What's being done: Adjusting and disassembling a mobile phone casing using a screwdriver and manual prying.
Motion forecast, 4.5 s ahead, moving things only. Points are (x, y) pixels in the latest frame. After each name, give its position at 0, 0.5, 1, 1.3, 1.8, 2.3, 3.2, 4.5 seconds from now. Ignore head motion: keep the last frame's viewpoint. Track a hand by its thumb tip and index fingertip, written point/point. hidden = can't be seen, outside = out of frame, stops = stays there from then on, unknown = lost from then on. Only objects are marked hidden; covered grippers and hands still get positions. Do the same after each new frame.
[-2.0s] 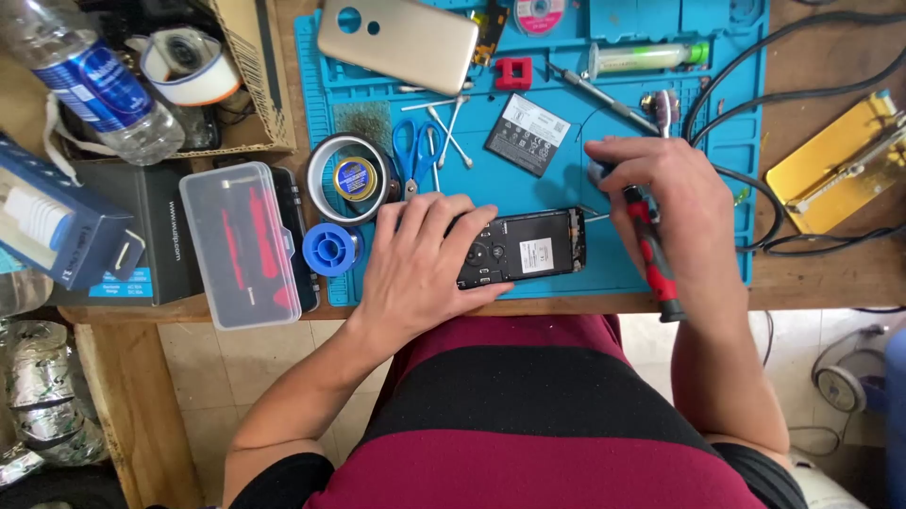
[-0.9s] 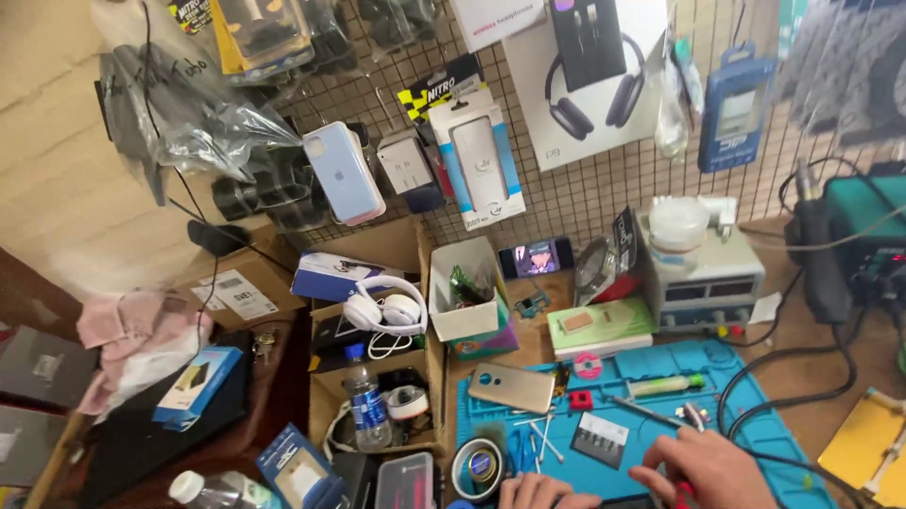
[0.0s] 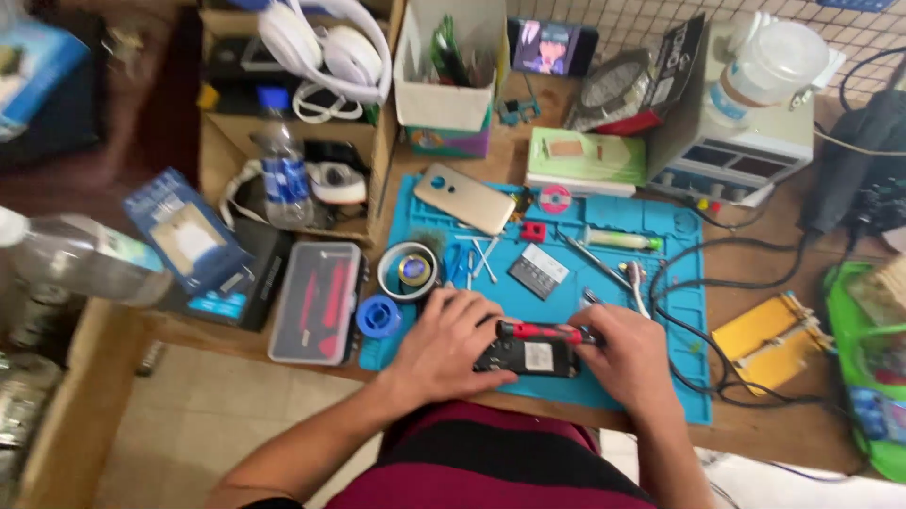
red and black screwdriver: (545, 332) (526, 329) (513, 349) (511, 343) (512, 342) (509, 321) (512, 323) (510, 331)
short metal screwdriver bit: hidden hidden hidden hidden (564, 345) (579, 326) (594, 329) (592, 342)
left hand: (515, 374)/(507, 324) (512, 357)/(484, 335) (498, 367)/(486, 338) (496, 353)/(485, 333) (495, 344)/(484, 332) (480, 331)/(473, 314) (484, 327)/(483, 308) (481, 338)/(479, 323)
right hand: (564, 340)/(573, 330) (546, 342)/(562, 331) (559, 335)/(571, 349) (557, 339)/(578, 336) (574, 337)/(585, 342) (591, 339)/(606, 328) (601, 332)/(606, 330) (595, 343)/(599, 339)

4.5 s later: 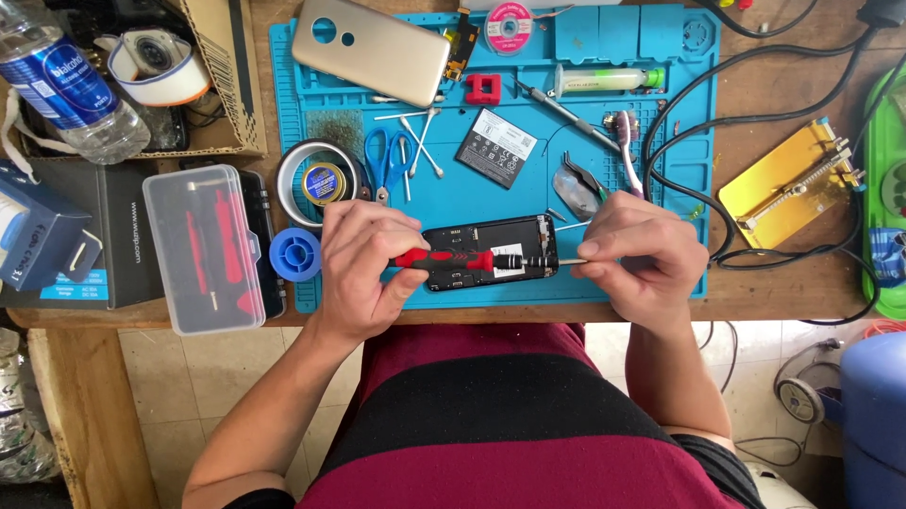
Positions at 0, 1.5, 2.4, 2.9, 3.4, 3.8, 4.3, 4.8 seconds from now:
red and black screwdriver: (464, 260) (444, 245) (451, 240) (454, 245) (449, 256) (433, 243) (442, 235) (438, 237)
short metal screwdriver bit: (571, 262) (534, 241) (556, 231) (557, 237) (544, 244) (519, 230) stops
left hand: (426, 280)/(426, 250) (400, 261)/(400, 234) (411, 260)/(407, 231) (408, 268)/(408, 234) (435, 274)/(423, 243) (427, 254)/(423, 227) (430, 244)/(432, 222) (430, 245)/(432, 225)
right hand: (575, 263)/(579, 254) (549, 157)/(565, 162) (578, 232)/(583, 235) (566, 244)/(584, 212) (544, 248)/(546, 235) (606, 188)/(620, 170) (559, 213)/(569, 201) (565, 193)/(578, 195)

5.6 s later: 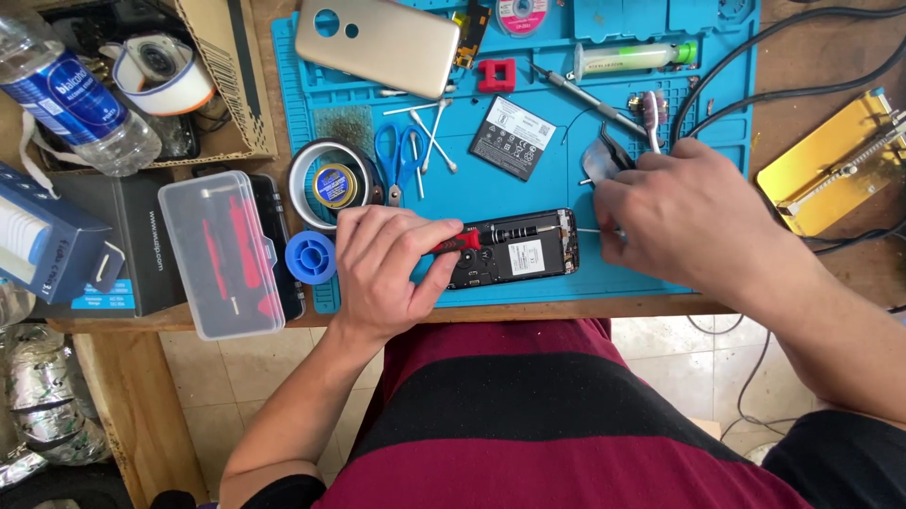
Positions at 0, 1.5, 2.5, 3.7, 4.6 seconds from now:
white cotton swab: (600, 232) (626, 97) (635, 116) stops
right hand: (614, 227)/(625, 225) (589, 172)/(611, 179) (552, 225)/(551, 214) (558, 233)/(570, 223) (537, 246)/(538, 230)

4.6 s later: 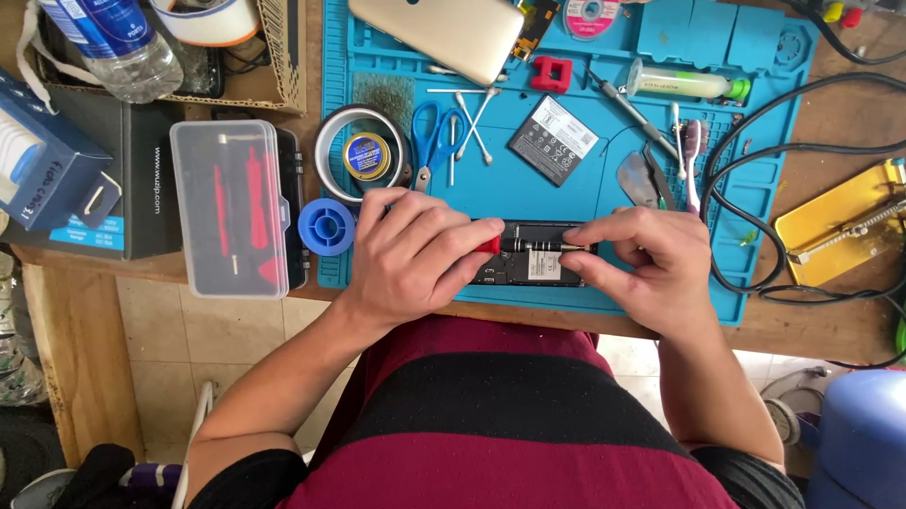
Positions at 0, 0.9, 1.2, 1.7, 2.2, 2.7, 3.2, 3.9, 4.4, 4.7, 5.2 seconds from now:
right hand: (566, 251)/(572, 235) (573, 247)/(577, 239) (571, 249)/(573, 236) (575, 249)/(580, 235) (579, 246)/(586, 241) (582, 243)/(583, 242) (580, 243)/(584, 238) (587, 248)/(602, 244) (584, 246)/(587, 239) (590, 251)/(595, 229) (572, 248)/(576, 240)

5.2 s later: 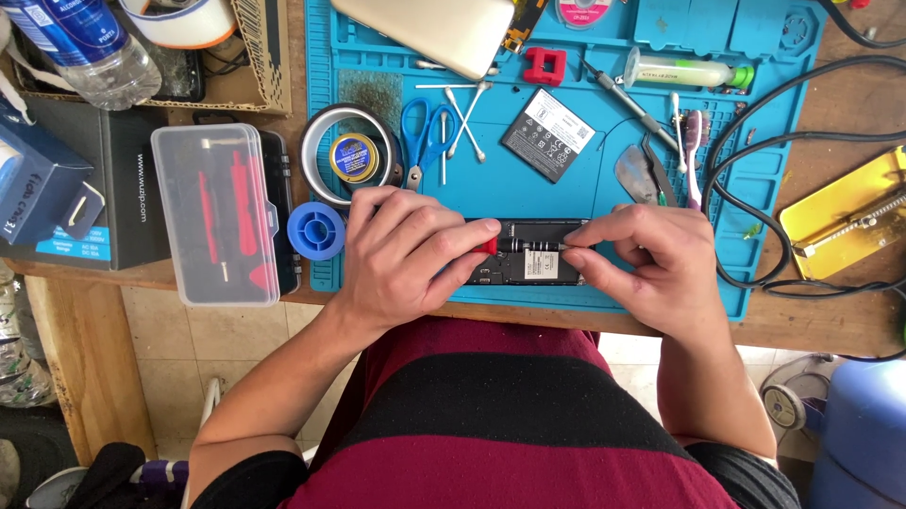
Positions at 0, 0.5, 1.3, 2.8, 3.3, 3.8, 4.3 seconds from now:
red and black screwdriver: (484, 245) (481, 238) (473, 239) (496, 270) (511, 268) (508, 261) (517, 253)
short metal screwdriver bit: (565, 247) (591, 187) (606, 196) stops
pointed metal screwdriver bit: hidden hidden hidden hidden hidden (557, 273) (614, 263)
left hand: (485, 251)/(498, 225) (479, 240)/(483, 220) (469, 249)/(476, 219) (539, 291)/(508, 282) (548, 286)/(535, 288) (544, 277)/(535, 269) (547, 266)/(532, 251)
right hand: (569, 247)/(573, 239) (606, 194)/(609, 187) (765, 193)/(713, 171) (525, 303)/(543, 273) (539, 298)/(560, 280) (559, 276)/(566, 267) (631, 268)/(626, 254)

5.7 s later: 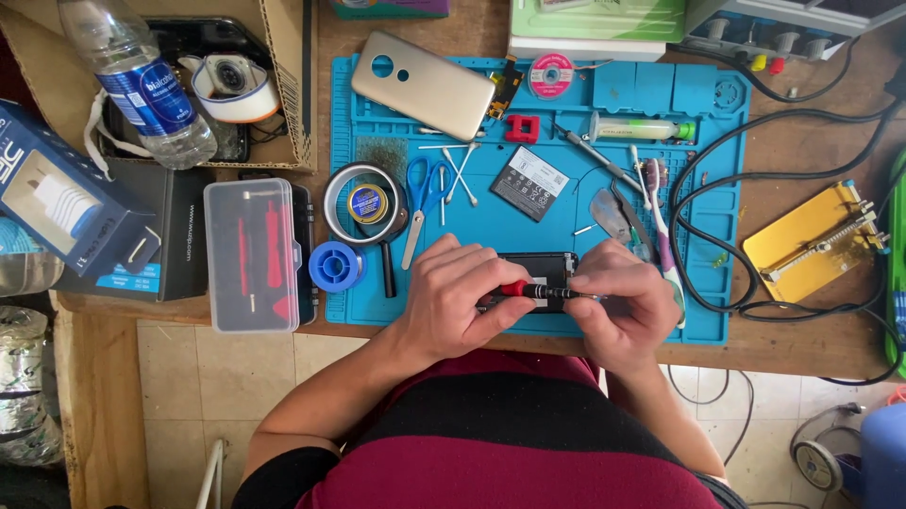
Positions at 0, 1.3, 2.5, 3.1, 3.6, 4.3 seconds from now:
pointed metal screwdriver bit: (578, 294) (600, 297) (607, 294) (596, 280) (603, 294) (602, 281)
right hand: (570, 299)/(575, 284) (586, 305)/(588, 289) (597, 300)/(595, 284) (663, 341)/(762, 254) (608, 300)/(606, 285) (617, 283)/(609, 273)

